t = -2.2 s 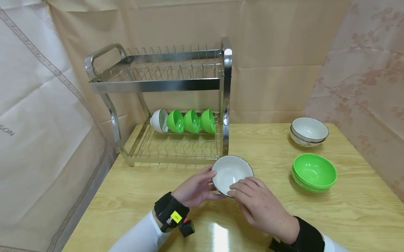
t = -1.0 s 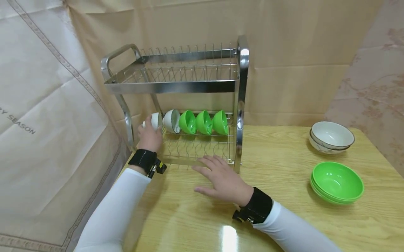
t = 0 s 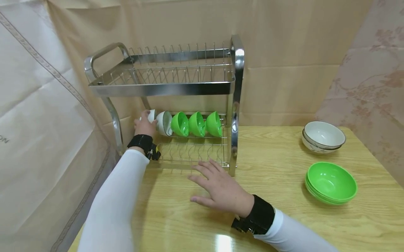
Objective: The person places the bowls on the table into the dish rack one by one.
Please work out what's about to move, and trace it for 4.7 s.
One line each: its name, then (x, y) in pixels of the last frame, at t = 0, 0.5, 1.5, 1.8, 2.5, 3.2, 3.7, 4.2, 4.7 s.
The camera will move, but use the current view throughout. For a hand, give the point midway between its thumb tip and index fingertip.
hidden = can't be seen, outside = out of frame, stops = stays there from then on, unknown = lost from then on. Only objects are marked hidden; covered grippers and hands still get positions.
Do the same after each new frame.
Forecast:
left hand: (153, 115) (155, 116) (153, 115) (162, 125) (241, 186) (242, 186) (241, 185) stops
right hand: (190, 187) (191, 187) (191, 189) (199, 189) (256, 194) (294, 182) (328, 199) (330, 200) (334, 197)

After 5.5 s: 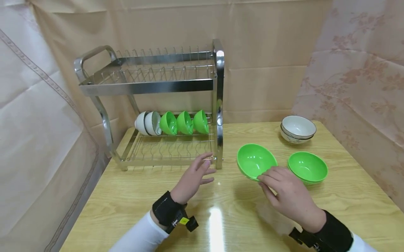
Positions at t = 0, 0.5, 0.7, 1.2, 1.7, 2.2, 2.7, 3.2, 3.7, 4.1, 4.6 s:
green plastic bowl: (256, 162) (221, 165) (220, 165) (212, 162) (185, 148) (195, 140) (200, 141) stops
left hand: (212, 157) (208, 156) (207, 156) (199, 156) (183, 146) (198, 138) (203, 138) (199, 139) (200, 138) (217, 158) (226, 165)
right hand: (259, 181) (225, 187) (224, 187) (219, 183) (200, 191) (197, 199) (198, 201) (198, 201) (202, 199) (230, 189) (281, 173)

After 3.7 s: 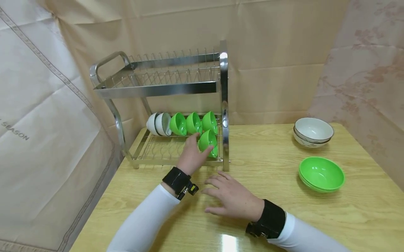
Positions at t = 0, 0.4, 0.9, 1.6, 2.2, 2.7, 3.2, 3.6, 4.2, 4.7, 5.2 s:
green plastic bowl: (322, 173) (322, 173) (322, 173) (319, 170) (318, 171) (295, 164) (238, 181) (235, 183) (216, 176) (185, 156) (182, 144)
left hand: (206, 140) (222, 160) (230, 167) (227, 167) (225, 166) (219, 159) (227, 169) (226, 171) (206, 167) (182, 154) (184, 144)
right hand: (205, 201) (234, 192) (290, 179) (317, 189) (319, 186) (296, 185) (244, 203) (239, 206) (227, 198) (217, 200) (212, 203)

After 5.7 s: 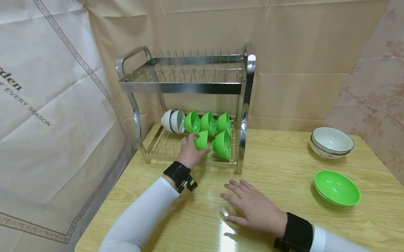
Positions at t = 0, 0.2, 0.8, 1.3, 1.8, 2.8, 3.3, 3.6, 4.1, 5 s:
green plastic bowl: (337, 188) (337, 188) (337, 188) (337, 188) (337, 188) (336, 185) (333, 185) (303, 182) (241, 195) (194, 161)
left hand: (205, 142) (205, 141) (203, 141) (207, 146) (235, 187) unknown
right hand: (224, 206) (224, 207) (227, 207) (235, 208) (270, 204) (326, 195) (324, 201) (296, 200) (247, 217) (235, 199)

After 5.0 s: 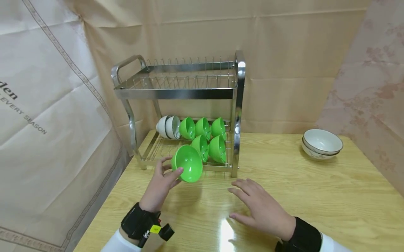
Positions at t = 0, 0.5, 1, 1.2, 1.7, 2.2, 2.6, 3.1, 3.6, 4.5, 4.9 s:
green plastic bowl: (187, 164) (176, 147) (183, 145) stops
left hand: (180, 162) (179, 149) (185, 146) (184, 146) (179, 147) (184, 148) (218, 181) (226, 198) (224, 201) stops
right hand: (230, 201) (222, 201) (222, 203) (224, 204) (226, 206) (229, 207) (254, 205) (275, 196) (304, 161) (320, 156) (319, 154)

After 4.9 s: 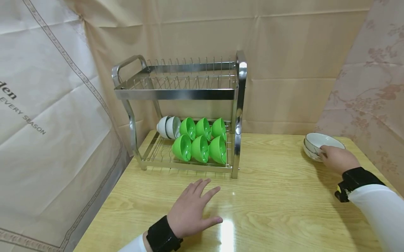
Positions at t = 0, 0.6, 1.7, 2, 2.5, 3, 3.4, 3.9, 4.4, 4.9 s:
white floral ceramic bowl with dark rim: (324, 143) (317, 141) (242, 205) (235, 204) (188, 181) (156, 155) (160, 145) (163, 144) stops
left hand: (222, 202) (222, 189) (226, 189) (220, 191) (175, 175) (155, 156) (163, 147) (166, 145) (163, 143) (161, 142)
right hand: (320, 156) (311, 161) (250, 232) (244, 226) (229, 211) (231, 208) (233, 210) (235, 211) stops

